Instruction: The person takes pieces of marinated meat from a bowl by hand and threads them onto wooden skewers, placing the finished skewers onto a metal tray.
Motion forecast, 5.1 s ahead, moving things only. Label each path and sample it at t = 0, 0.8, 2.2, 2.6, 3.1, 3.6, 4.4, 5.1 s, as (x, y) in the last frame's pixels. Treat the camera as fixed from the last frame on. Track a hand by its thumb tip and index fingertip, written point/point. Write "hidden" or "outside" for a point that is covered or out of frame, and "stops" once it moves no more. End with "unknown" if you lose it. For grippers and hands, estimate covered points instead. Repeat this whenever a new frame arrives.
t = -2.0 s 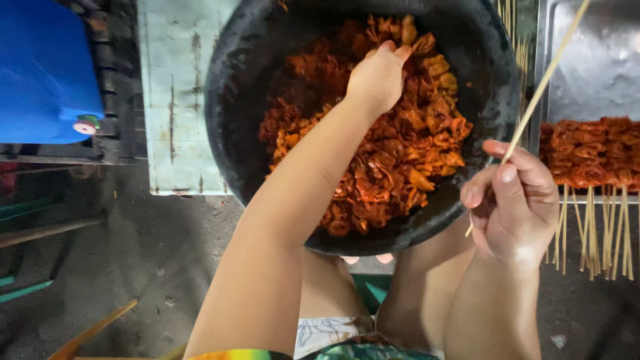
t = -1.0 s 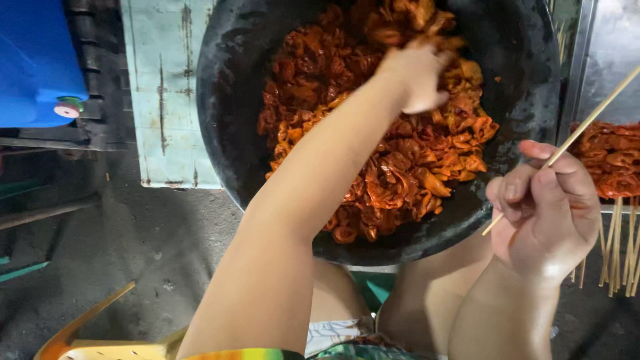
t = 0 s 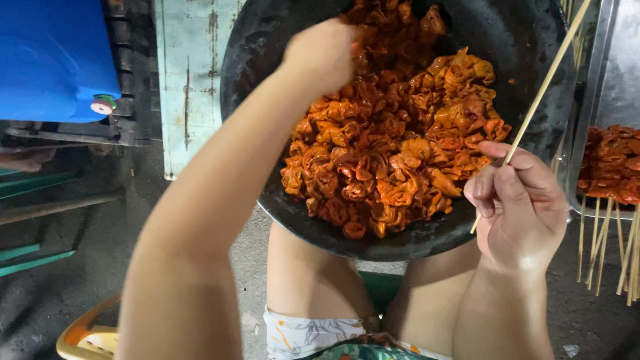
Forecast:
wooden skewer: (531, 112) (526, 114) (498, 110) (438, 110) (407, 134) (402, 133) (400, 133) (392, 123)
piece of marinated meat: hidden hidden hidden (373, 67) (346, 77) (349, 80) (351, 87) (378, 90)
left hand: (347, 56)/(345, 51) (370, 133)/(359, 127) (390, 93)/(387, 86) (362, 65)/(370, 59) (333, 74)/(335, 61) (341, 74)/(344, 64) (338, 90)/(335, 72) (363, 83)/(372, 77)
right hand: (510, 171)/(495, 158) (504, 172)/(488, 157) (493, 166)/(492, 141) (468, 162)/(465, 141) (445, 170)/(440, 152) (443, 172)/(439, 152) (435, 168)/(429, 149) (421, 164)/(418, 144)

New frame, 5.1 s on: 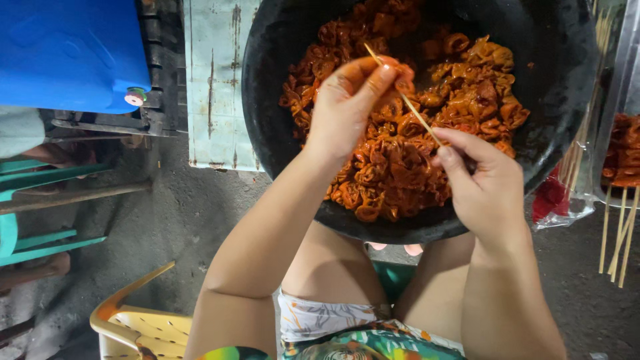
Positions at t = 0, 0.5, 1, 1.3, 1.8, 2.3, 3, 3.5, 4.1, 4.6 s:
wooden skewer: (414, 110) (412, 97) (438, 87) (436, 92) (425, 110) (417, 113) (410, 118) (410, 119) (411, 109) (411, 119)
piece of marinated meat: (401, 76) (418, 87) (433, 81) (432, 88) (418, 106) (411, 109) (406, 114) (403, 112) (405, 104) (405, 112)
piece of marinated meat: hidden hidden hidden (371, 75) (348, 63) (345, 68) (347, 71) (351, 71) (362, 63) (358, 70)
left hand: (386, 68)/(395, 63) (398, 87)/(410, 74) (373, 113)/(382, 109) (370, 80)/(374, 69) (336, 58)/(342, 50) (337, 58)/(345, 63) (334, 63)/(335, 56) (349, 74)/(349, 65) (344, 71)/(347, 57) (340, 67)/(342, 58)
right hand: (443, 152)/(440, 131) (452, 147)/(449, 137) (473, 145)/(470, 136) (479, 147)/(476, 136) (469, 154)/(466, 136) (464, 155)/(459, 136) (462, 157)/(457, 140) (454, 158)/(449, 140) stops

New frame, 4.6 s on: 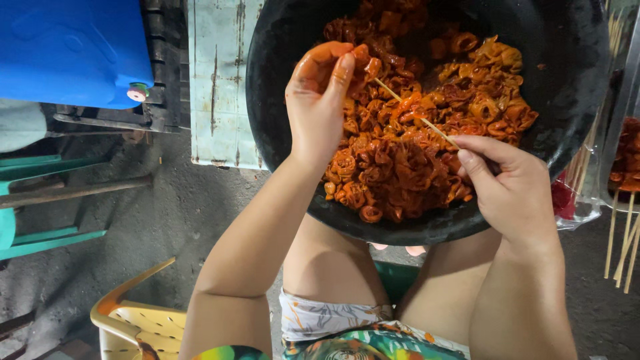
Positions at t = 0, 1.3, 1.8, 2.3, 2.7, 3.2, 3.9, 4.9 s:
wooden skewer: (418, 115) (418, 104) (455, 80) (436, 103) (432, 110) (428, 111) (429, 107) (425, 110)
piece of marinated meat: (412, 108) (424, 108) (454, 91) (436, 107) (432, 113) stops
piece of marinated meat: (365, 64) (414, 91) (451, 71) (426, 94) (419, 100) stops
piece of marinated meat: hidden hidden hidden (363, 64) (358, 62) (357, 50) (381, 62) (405, 82)
left hand: (347, 61)/(349, 52) (422, 101)/(424, 74) (375, 108)/(378, 106) (361, 77)/(358, 58) (360, 76)/(358, 44) (344, 51)/(338, 41) (357, 76)/(350, 41) (391, 89)/(407, 64)
right hand: (462, 155)/(457, 139) (458, 151)/(455, 138) (491, 141)/(491, 129) (480, 150)/(477, 135) (473, 152)/(469, 138) (473, 153)/(470, 137) (475, 151)/(472, 136) (469, 153)/(467, 137)

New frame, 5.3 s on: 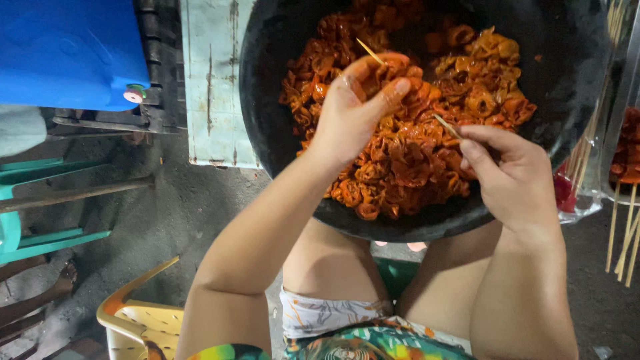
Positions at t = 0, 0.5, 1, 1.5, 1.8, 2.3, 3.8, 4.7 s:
wooden skewer: (420, 100) (446, 73) (447, 73) (452, 74) (449, 78) (429, 96) (421, 107) (418, 104)
piece of marinated meat: (424, 105) (449, 86) (448, 86) (452, 86) (450, 89) (434, 102) (428, 113) (424, 110)
piece of marinated meat: (418, 92) (441, 67) (441, 65) (446, 65) (443, 69) (423, 88) (416, 100) (413, 97)
piece of marinated meat: (399, 70) (428, 45) (426, 43) (430, 43) (427, 47) (406, 71) (397, 84) (395, 80)
piece of marinated meat: hidden hidden hidden hidden (341, 52) (347, 54) (362, 60) (368, 54)
left hand: (403, 84)/(405, 61) (381, 93)/(393, 61) (367, 79)/(364, 75) (342, 106)/(351, 85) (353, 62)/(352, 57) (329, 42)/(335, 36) (341, 50)/(349, 45) (353, 48)/(359, 38)
right hand: (465, 145)/(462, 129) (478, 132)/(471, 127) (482, 133)/(477, 128) (486, 130)/(479, 126) (485, 132)/(479, 126) (471, 141)/(467, 131) (469, 146)/(464, 135) (455, 145)/(453, 136)

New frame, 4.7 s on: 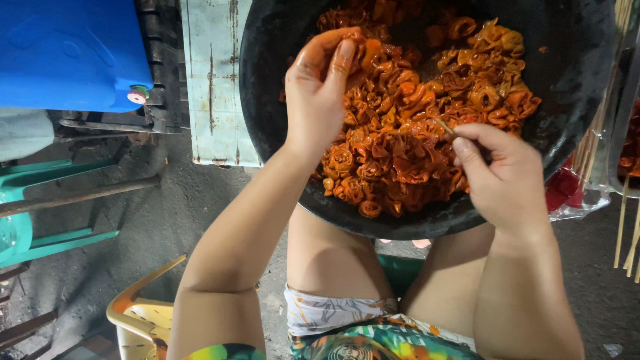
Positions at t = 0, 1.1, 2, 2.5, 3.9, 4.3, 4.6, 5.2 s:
wooden skewer: (418, 101) (414, 96) (414, 89) (509, 83) outside hidden hidden hidden
piece of marinated meat: (424, 107) (421, 103) (422, 97) (509, 99) hidden hidden hidden hidden
piece of marinated meat: (412, 94) (411, 89) (416, 80) (508, 72) hidden hidden hidden hidden
piece of marinated meat: (394, 77) (398, 73) (397, 64) (509, 40) hidden hidden hidden hidden
piece of marinated meat: (366, 51) (377, 44) (377, 41) outside hidden hidden hidden hidden
left hand: (350, 45)/(356, 35) (381, 54)/(385, 30) (419, 92)/(409, 57) (381, 162)/(368, 121) (356, 155)/(346, 132) (352, 165)/(340, 140) (353, 164)/(341, 139) (428, 56)/(449, 43)
right hand: (456, 142)/(453, 133) (454, 146)/(448, 139) (453, 141)/(447, 135) (512, 165)/(493, 168) outside outside outside outside

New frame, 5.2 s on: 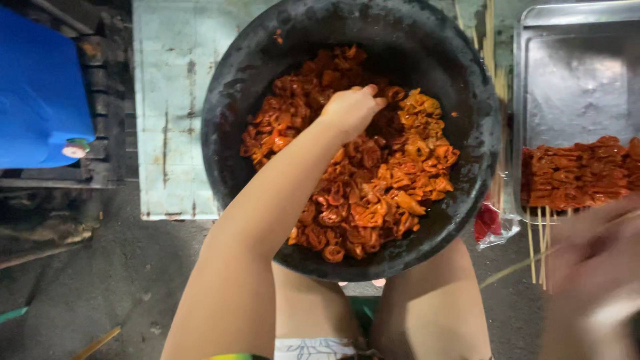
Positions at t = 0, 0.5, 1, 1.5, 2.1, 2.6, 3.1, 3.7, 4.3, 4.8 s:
wooden skewer: (545, 253) (465, 202) (410, 214) (401, 224) (395, 226) (391, 221) (386, 217) (386, 225) (372, 219) (374, 147)
piece of marinated meat: hidden (361, 117) (341, 159) (337, 174) (339, 180) (336, 183) (333, 183) (330, 182) (341, 197) (380, 159)
left hand: (360, 118)/(375, 108) (362, 114)/(371, 110) (334, 163)/(339, 145) (330, 169)/(332, 165) (336, 179)/(341, 171) (334, 186)/(340, 170) (324, 196)/(316, 159) (321, 178)/(319, 158) (335, 194)/(348, 185) (311, 155)/(312, 135)
right hand: (563, 222)/(557, 216) (483, 257)/(475, 240) (444, 261)/(435, 238) (434, 268)/(425, 246) (430, 263)/(423, 242) (426, 263)/(419, 241) (420, 263)/(413, 243) (418, 262)/(411, 243) (408, 262)/(400, 241) (401, 202)/(395, 196)

